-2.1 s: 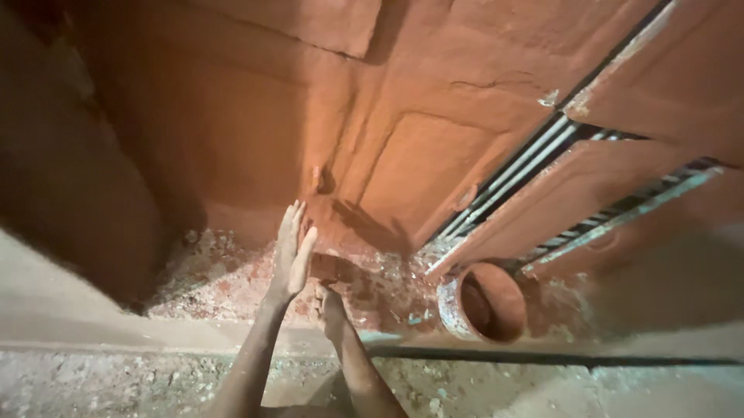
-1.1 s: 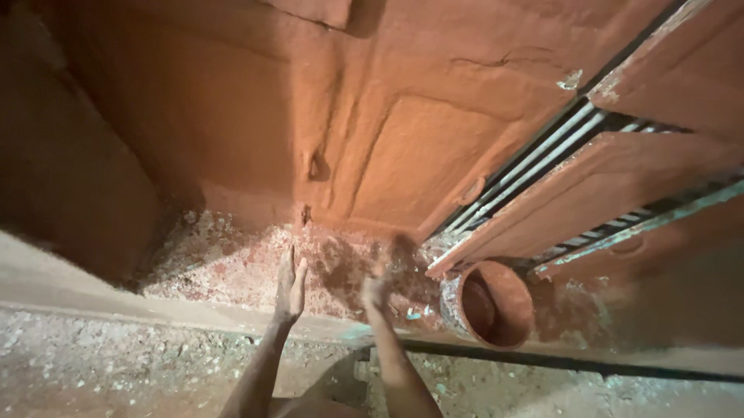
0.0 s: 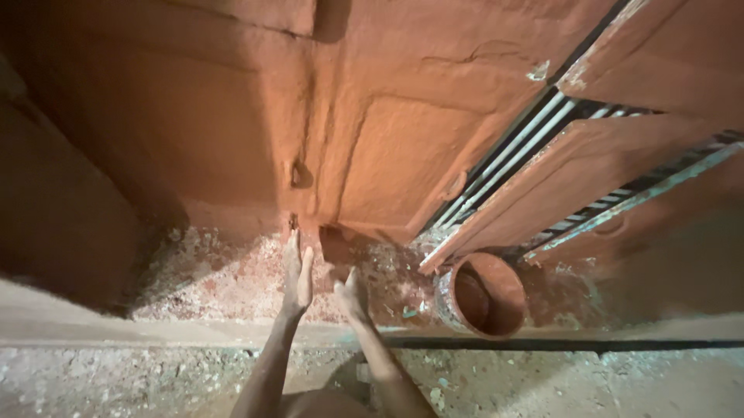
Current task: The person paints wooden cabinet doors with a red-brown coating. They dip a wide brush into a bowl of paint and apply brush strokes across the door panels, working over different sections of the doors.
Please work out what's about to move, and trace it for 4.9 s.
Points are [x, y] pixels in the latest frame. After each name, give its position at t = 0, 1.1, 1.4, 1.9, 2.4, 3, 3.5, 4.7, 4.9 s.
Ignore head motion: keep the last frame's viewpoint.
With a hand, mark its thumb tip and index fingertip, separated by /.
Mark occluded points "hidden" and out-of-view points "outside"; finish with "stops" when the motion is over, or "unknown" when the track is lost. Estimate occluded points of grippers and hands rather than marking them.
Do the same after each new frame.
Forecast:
wide paint brush: [338, 253] [379, 158] [357, 253] [375, 191] [337, 212] [349, 200] [417, 223] [357, 196] [379, 142]
left hand: [309, 248]/[295, 227] [333, 227]/[319, 195] [341, 232]/[326, 201] [343, 232]/[327, 200] [327, 225]/[311, 195] [315, 226]/[297, 195] [325, 226]/[306, 195] [334, 219]/[320, 189] [332, 221]/[318, 191]
right hand: [334, 270]/[347, 260] [363, 214]/[381, 195] [351, 274]/[351, 268] [364, 230]/[372, 212] [347, 258]/[353, 232] [346, 241]/[356, 214] [402, 252]/[415, 238] [349, 235]/[365, 203] [364, 202]/[388, 167]

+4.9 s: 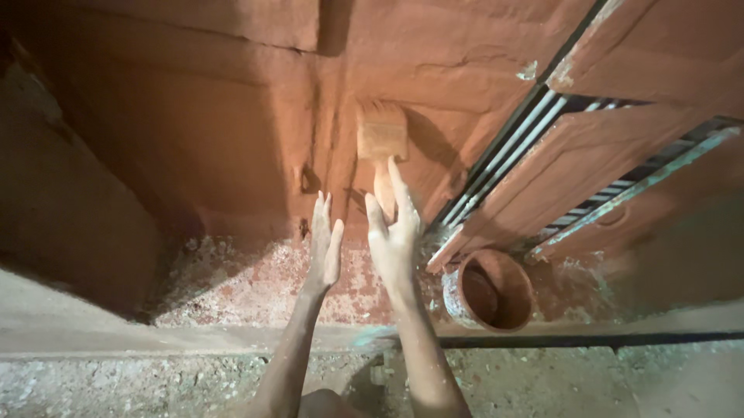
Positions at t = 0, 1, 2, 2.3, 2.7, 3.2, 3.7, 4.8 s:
wide paint brush: [381, 145] [323, 223] [312, 210] [436, 212] [355, 247] [436, 187] [369, 240] [354, 145]
left hand: [340, 224]/[326, 197] [290, 218]/[276, 192] [293, 226]/[283, 201] [308, 223]/[294, 199] [319, 230]/[306, 206] [352, 239]/[340, 216] [344, 229]/[333, 203] [305, 228]/[293, 202]
right hand: [370, 203]/[391, 168] [325, 269]/[329, 239] [324, 257]/[324, 235] [417, 248]/[429, 232] [358, 280]/[364, 256] [424, 232]/[445, 203] [373, 277]/[380, 246] [348, 212]/[365, 179]

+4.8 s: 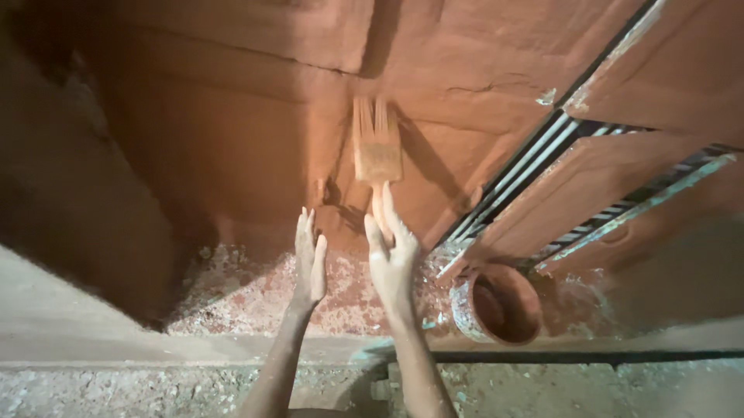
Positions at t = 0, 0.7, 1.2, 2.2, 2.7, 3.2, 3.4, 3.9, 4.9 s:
wide paint brush: [378, 160] [375, 164] [332, 240] [400, 222] [478, 212] [416, 256] [410, 248] [400, 232] [350, 224]
left hand: [322, 239]/[310, 213] [322, 237]/[310, 211] [312, 237]/[298, 212] [323, 235]/[308, 208] [354, 238]/[341, 211] [375, 244]/[365, 217] [372, 241]/[363, 215] [364, 239]/[355, 212] [324, 239]/[313, 213]
right hand: [370, 224]/[387, 193] [367, 226]/[385, 195] [339, 293]/[343, 270] [390, 245]/[401, 226] [465, 254]/[483, 231] [411, 295]/[416, 268] [407, 286]/[414, 261] [393, 277]/[398, 260] [353, 274]/[359, 243]

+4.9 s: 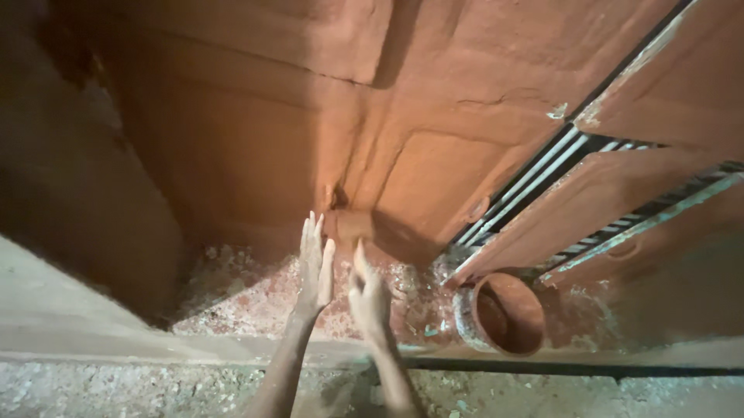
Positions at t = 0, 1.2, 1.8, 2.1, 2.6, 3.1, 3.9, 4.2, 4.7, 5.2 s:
wide paint brush: [355, 230] [347, 240] [316, 215] [375, 228] [310, 231] [374, 234] [381, 252] [321, 260] [325, 195] [328, 276]
left hand: [329, 245]/[319, 218] [297, 252]/[294, 227] [288, 237]/[286, 212] [285, 235]/[284, 210] [283, 237]/[282, 214] [295, 237]/[292, 213] [276, 232]/[275, 210] [269, 238]/[269, 216] [254, 236]/[256, 213] [274, 233]/[275, 210]
right hand: [357, 280]/[363, 249] [335, 284]/[348, 251] [340, 272]/[346, 241] [363, 268]/[378, 240] [336, 277]/[336, 250] [372, 275]/[383, 253] [368, 294]/[373, 279] [321, 296]/[317, 286] [300, 244]/[316, 222] [321, 296]/[321, 288]

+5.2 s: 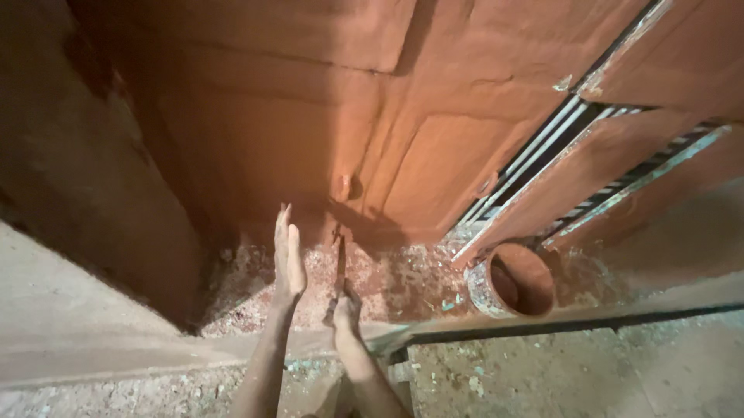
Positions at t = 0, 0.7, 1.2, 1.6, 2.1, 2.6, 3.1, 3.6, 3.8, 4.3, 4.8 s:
wide paint brush: [341, 265] [379, 179] [368, 212] [289, 208] [297, 250] [465, 210] [374, 231] [370, 217] [399, 146] [362, 245] [372, 210]
left hand: [291, 228]/[287, 206] [316, 223]/[306, 201] [294, 220]/[280, 191] [260, 217]/[246, 186] [287, 234]/[261, 199] [334, 206]/[307, 181] [340, 224]/[317, 196] [341, 212]/[322, 184] [333, 216]/[315, 189] [333, 208]/[316, 181] [334, 209]/[317, 182]
right hand: [337, 285]/[335, 277] [400, 236]/[391, 220] [367, 262]/[378, 235] [297, 238]/[302, 208] [313, 274]/[304, 272] [454, 222]/[463, 209] [375, 255]/[377, 266] [359, 224]/[362, 219] [400, 182]/[397, 183] [352, 252]/[352, 251] [367, 246]/[363, 246]

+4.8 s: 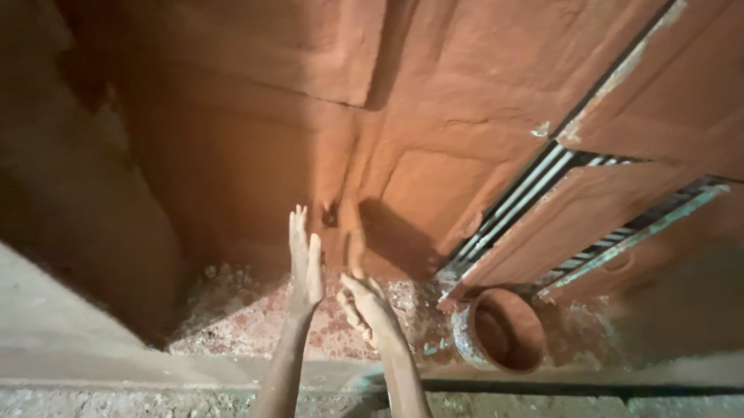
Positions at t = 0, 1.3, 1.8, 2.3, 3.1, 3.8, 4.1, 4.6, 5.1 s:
wide paint brush: [355, 242] [417, 241] [438, 236] [339, 248] [359, 247] [353, 233] [460, 256] [405, 225] [356, 237]
left hand: [314, 236]/[303, 209] [337, 245]/[324, 218] [333, 255]/[320, 230] [324, 266]/[316, 241] [322, 295]/[309, 271] [300, 285]/[276, 255] [319, 273]/[298, 240] [347, 266]/[328, 235] [343, 246]/[327, 219]
right hand: [345, 277]/[341, 276] [409, 251]/[398, 256] [435, 257]/[421, 256] [348, 277]/[340, 281] [367, 270]/[363, 287] [359, 260]/[357, 278] [450, 262]/[435, 266] [412, 250]/[397, 254] [370, 255]/[361, 265]

